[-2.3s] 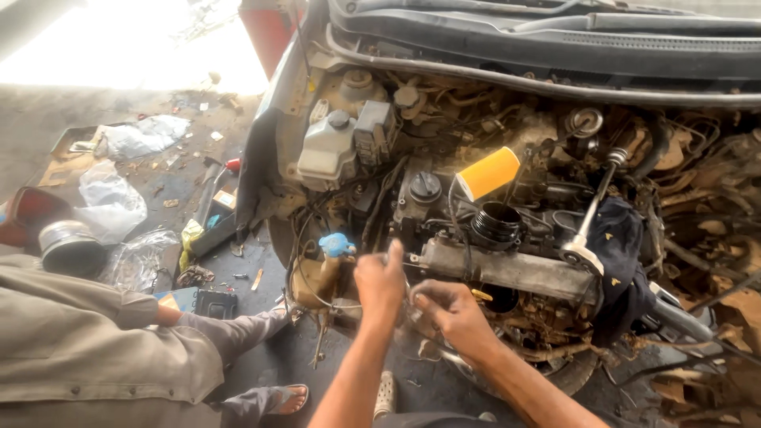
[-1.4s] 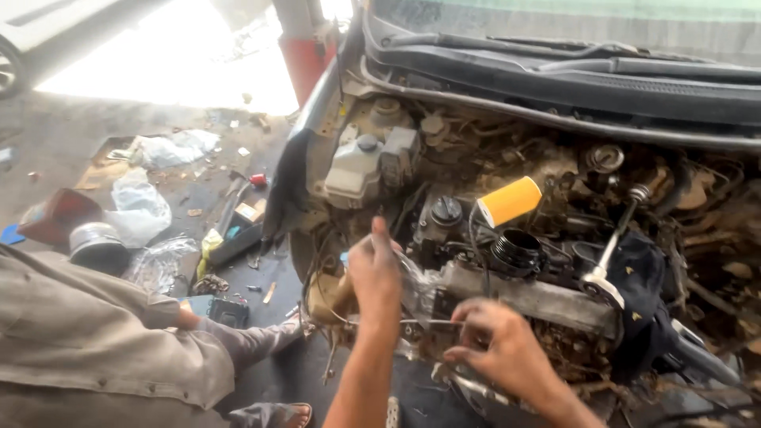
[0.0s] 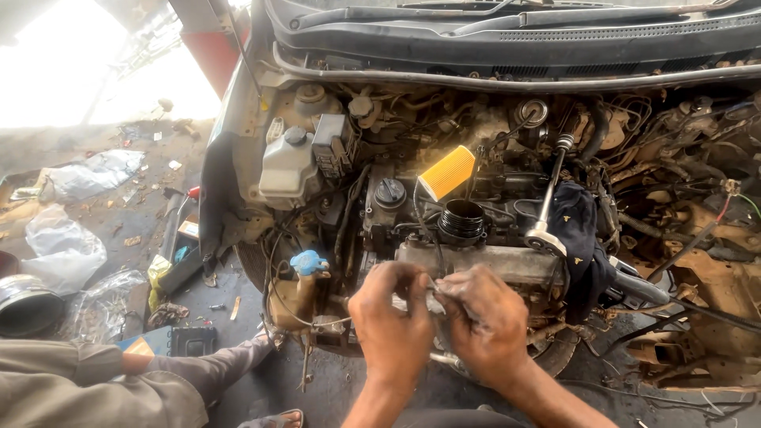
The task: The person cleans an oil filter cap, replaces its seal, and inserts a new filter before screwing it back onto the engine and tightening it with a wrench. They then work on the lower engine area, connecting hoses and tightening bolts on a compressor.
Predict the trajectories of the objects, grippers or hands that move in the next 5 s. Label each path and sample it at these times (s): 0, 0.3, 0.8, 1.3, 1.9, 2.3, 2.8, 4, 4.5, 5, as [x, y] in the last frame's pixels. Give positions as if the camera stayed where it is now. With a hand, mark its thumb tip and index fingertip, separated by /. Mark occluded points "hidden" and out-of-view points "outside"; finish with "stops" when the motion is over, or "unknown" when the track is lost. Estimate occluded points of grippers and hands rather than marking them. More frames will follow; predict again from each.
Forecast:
small clear plastic bag: [433, 297] [427, 305] [449, 309] [436, 309] [426, 312] [425, 317] [418, 303] hidden hidden hidden
black rubber O-ring seal: hidden hidden hidden [442, 312] [431, 317] [425, 314] [410, 276] [547, 194] [488, 190] [480, 197]
left hand: [424, 276]/[420, 274] [399, 259]/[397, 258] [396, 333]/[366, 332] [426, 325]/[427, 305] [410, 316]/[410, 309] [386, 306]/[403, 301] [380, 306]/[399, 294] unknown
right hand: [438, 292]/[444, 290] [443, 302]/[447, 302] [491, 301]/[496, 290] [464, 293]/[460, 287] [436, 305]/[428, 284] [432, 299]/[439, 295] [426, 262]/[415, 251] [587, 194]/[582, 177] [511, 173]/[509, 173] [501, 210]/[501, 212]

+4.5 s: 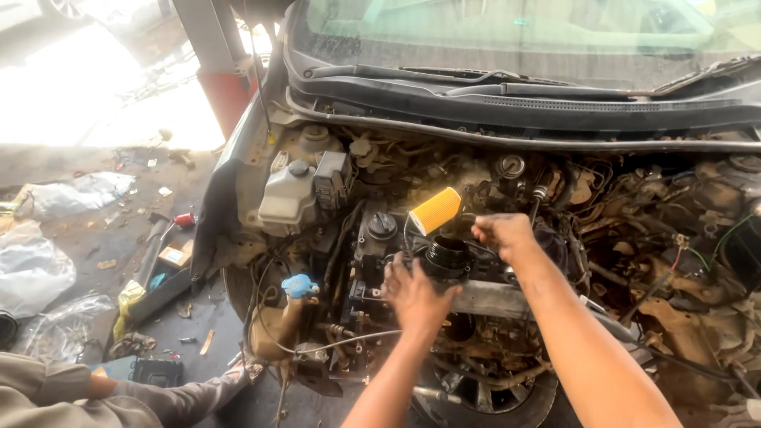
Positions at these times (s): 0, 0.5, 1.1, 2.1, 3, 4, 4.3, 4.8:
black oil filter cap: [446, 258] [450, 255] [456, 238] [456, 228] [437, 265] [414, 303] [369, 301] [325, 295]
black rubber O-ring seal: [463, 231] [455, 237] [466, 233] [471, 213] [440, 252] [405, 310] hidden hidden
left hand: [458, 297]/[415, 259] [459, 283]/[429, 267] [466, 270]/[436, 226] [464, 251]/[438, 215] [383, 237]/[429, 234] [375, 273]/[425, 260] [319, 296]/[378, 289] [288, 299]/[324, 280]
right hand: [483, 217]/[481, 217] [474, 249]/[473, 251] [482, 242]/[480, 243] [479, 246]/[481, 243] [472, 243]/[470, 242] [445, 299]/[445, 299] [467, 231]/[473, 225] [443, 198]/[467, 198]

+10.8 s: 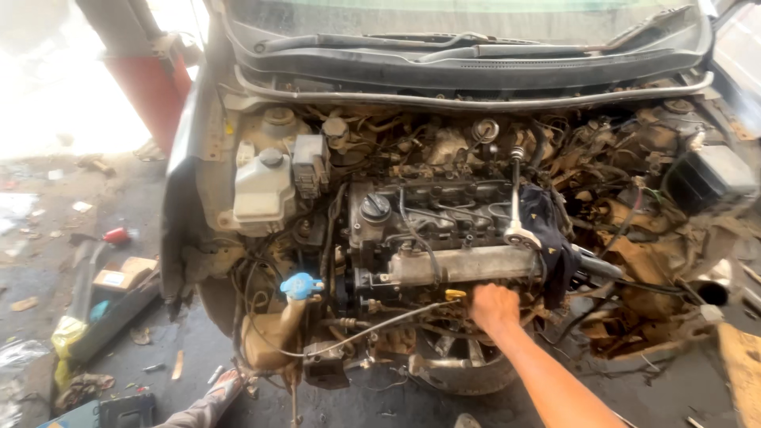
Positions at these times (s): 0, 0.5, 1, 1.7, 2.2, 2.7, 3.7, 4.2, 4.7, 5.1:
ratchet wrench with extension and socket: [516, 226] [516, 226] [516, 226] [522, 231] [554, 200] [688, 345] [547, 273] [563, 282] [562, 297] [560, 298]
dark navy rag: [548, 238] [548, 238] [555, 216] [472, 166] stops
right hand: [486, 303]/[486, 311] [479, 308]/[481, 311] [565, 230]/[580, 217] [589, 225]/[586, 223] [613, 220]/[611, 220] [729, 333]/[739, 314] [531, 293]/[540, 286] [550, 300]/[545, 289] [532, 303]/[533, 293] [551, 310]/[541, 292]

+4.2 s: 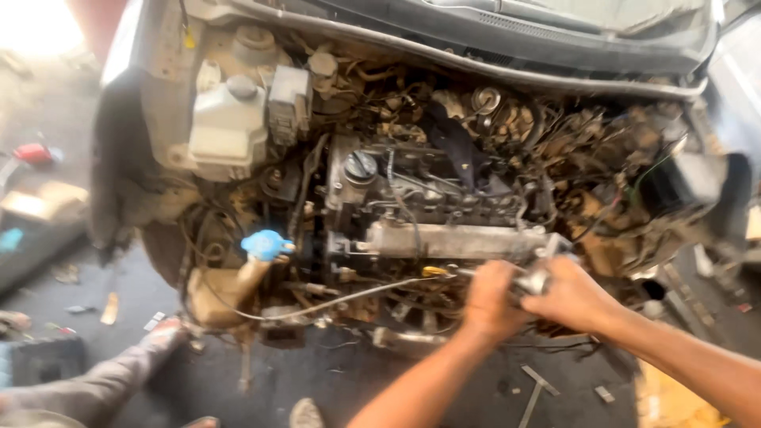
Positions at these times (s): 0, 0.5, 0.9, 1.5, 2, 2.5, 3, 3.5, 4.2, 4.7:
ratchet wrench with extension and socket: [531, 282] [529, 297] [525, 296] [549, 282] [474, 203] [532, 287] [481, 223] [463, 225] [480, 231] [529, 275]
left hand: [524, 299]/[519, 285] [526, 301]/[522, 280] [524, 299]/[518, 291] [549, 330]/[567, 253] [530, 242]/[515, 230] [585, 277]/[584, 264] [529, 236]/[518, 241] [538, 237]/[524, 237] [554, 248]/[542, 241] [564, 263]/[559, 256]
right hand: [529, 307]/[525, 294] [513, 308]/[514, 297] [528, 316]/[520, 297] [593, 237]/[584, 213] [522, 163]/[525, 157] [593, 300]/[591, 279] [546, 200]/[542, 196] [524, 192]/[520, 183] [579, 217]/[573, 203] [626, 274]/[619, 253]

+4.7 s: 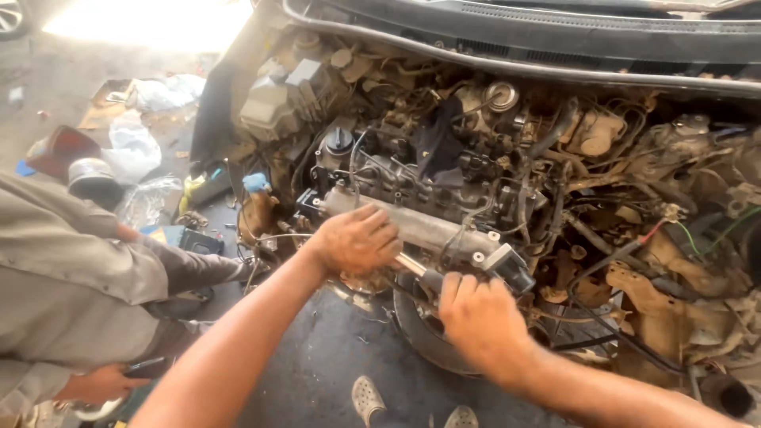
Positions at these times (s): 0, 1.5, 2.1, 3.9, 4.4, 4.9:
ratchet wrench with extension and socket: [413, 265] [360, 212] [392, 202] hidden hidden hidden
dark navy rag: [440, 140] [440, 140] hidden [420, 132] [359, 159] [481, 350]
left hand: [390, 245]/[383, 236] [370, 240]/[358, 232] [370, 226]/[362, 226] [429, 182]/[407, 166] [370, 157]/[365, 154] [479, 311]/[485, 310]
right hand: [451, 275]/[452, 249] [387, 176]/[389, 171] [440, 95]/[446, 135] unknown

